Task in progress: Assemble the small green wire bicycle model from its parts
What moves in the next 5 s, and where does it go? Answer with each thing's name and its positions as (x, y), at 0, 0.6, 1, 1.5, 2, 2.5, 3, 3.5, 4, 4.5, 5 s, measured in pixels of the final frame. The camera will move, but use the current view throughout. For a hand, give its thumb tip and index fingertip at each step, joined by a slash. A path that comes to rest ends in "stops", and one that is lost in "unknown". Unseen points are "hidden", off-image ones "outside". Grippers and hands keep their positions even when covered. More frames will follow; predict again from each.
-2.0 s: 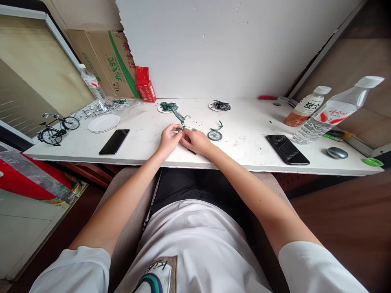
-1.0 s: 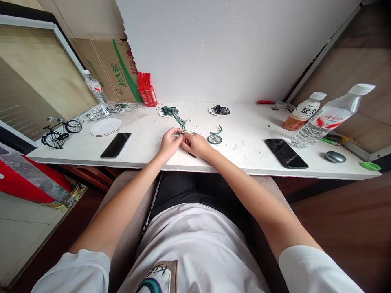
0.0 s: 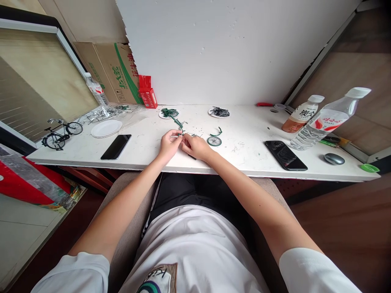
left hand: (182, 136)/(182, 133) (181, 134)/(179, 131) (182, 131)/(178, 128) (180, 131)/(176, 128) (181, 132)/(175, 127) (181, 132)/(174, 128) stops

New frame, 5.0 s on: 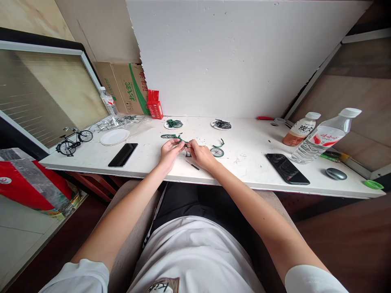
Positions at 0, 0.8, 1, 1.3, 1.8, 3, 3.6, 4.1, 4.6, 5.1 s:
green model bicycle frame with front wheel: (177, 139) (179, 139) (179, 139) (179, 140) (181, 140) (177, 142) (177, 143) (178, 142) (182, 140) (187, 139)
right hand: (188, 149)/(188, 147) (190, 149)/(187, 148) (190, 149)/(189, 149) (192, 149)/(189, 149) (190, 148)/(190, 148) (197, 137)/(197, 143) (196, 149)/(192, 148) (199, 149)/(193, 150) (198, 147)/(194, 147) (193, 142)/(193, 142)

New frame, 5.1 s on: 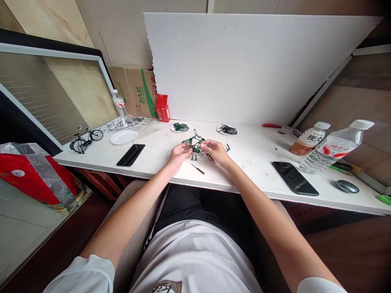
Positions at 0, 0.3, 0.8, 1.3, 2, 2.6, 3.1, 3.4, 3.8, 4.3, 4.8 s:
small black screwdriver: (199, 169) (199, 169) (199, 169) (199, 169) (199, 167) (205, 140) (204, 146) (205, 146) (205, 146) (205, 142) (202, 142)
right hand: (200, 146)/(200, 146) (199, 146)/(200, 149) (194, 151)/(194, 153) (195, 151)/(194, 152) (198, 171)/(200, 169) (205, 138)/(205, 141) (201, 143)/(200, 144) (200, 144)/(200, 145) (200, 144)/(199, 146) (204, 142)/(202, 140) (201, 144)/(200, 140)

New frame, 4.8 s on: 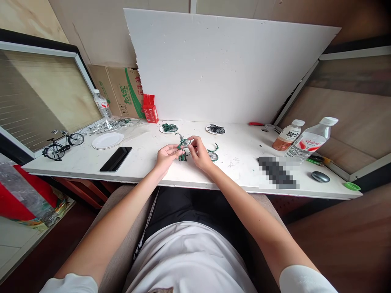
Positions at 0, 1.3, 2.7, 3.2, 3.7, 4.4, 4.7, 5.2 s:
green model bicycle frame with front wheel: (183, 146) (183, 145) (182, 145) (183, 145) (179, 145) (168, 144) (169, 146) (173, 147)
small black screwdriver: (190, 142) (189, 143) (189, 144) (192, 147) (194, 146) (194, 150) (193, 154) (193, 158)
left hand: (184, 151)/(179, 146) (184, 150)/(179, 146) (185, 151)/(180, 147) (185, 151)/(180, 147) (184, 151)/(178, 146) (173, 146)/(167, 141) (174, 149)/(169, 143) (179, 151)/(173, 145)
right hand: (189, 144)/(188, 140) (190, 145)/(189, 139) (190, 148)/(188, 142) (191, 149)/(188, 141) (193, 146)/(191, 144) (195, 149)/(192, 152) (194, 153)/(193, 156) (198, 152)/(192, 150)

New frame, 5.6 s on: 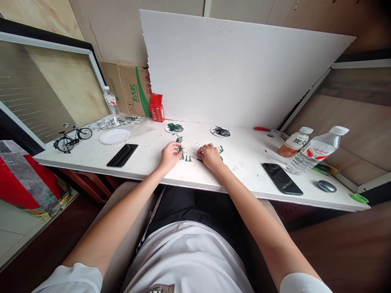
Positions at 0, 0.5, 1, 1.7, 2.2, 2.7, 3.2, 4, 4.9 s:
right hand: (201, 153)/(197, 155) (202, 153)/(198, 155) (203, 154)/(197, 157) (199, 150)/(192, 150) (192, 153)/(189, 153) (191, 154)/(187, 154) (190, 154)/(187, 154) (188, 155)/(185, 156) (221, 153)/(219, 152)

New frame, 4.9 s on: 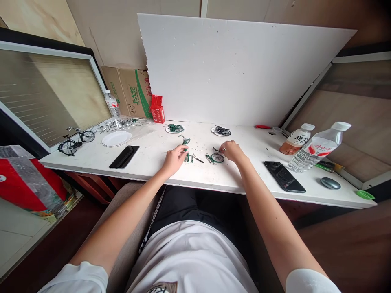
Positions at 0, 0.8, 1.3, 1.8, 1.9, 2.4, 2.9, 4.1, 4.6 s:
curved green fender piece: (218, 151) (207, 145) (201, 150) (194, 156) (193, 155) (192, 155) stops
right hand: (222, 152)/(219, 152) (205, 151)/(210, 151) (202, 151)/(201, 149) (197, 160)/(194, 157) (196, 159)/(194, 156) (194, 157)/(192, 155) (192, 156)/(191, 155) (190, 158)/(187, 158) (190, 154)/(190, 157)

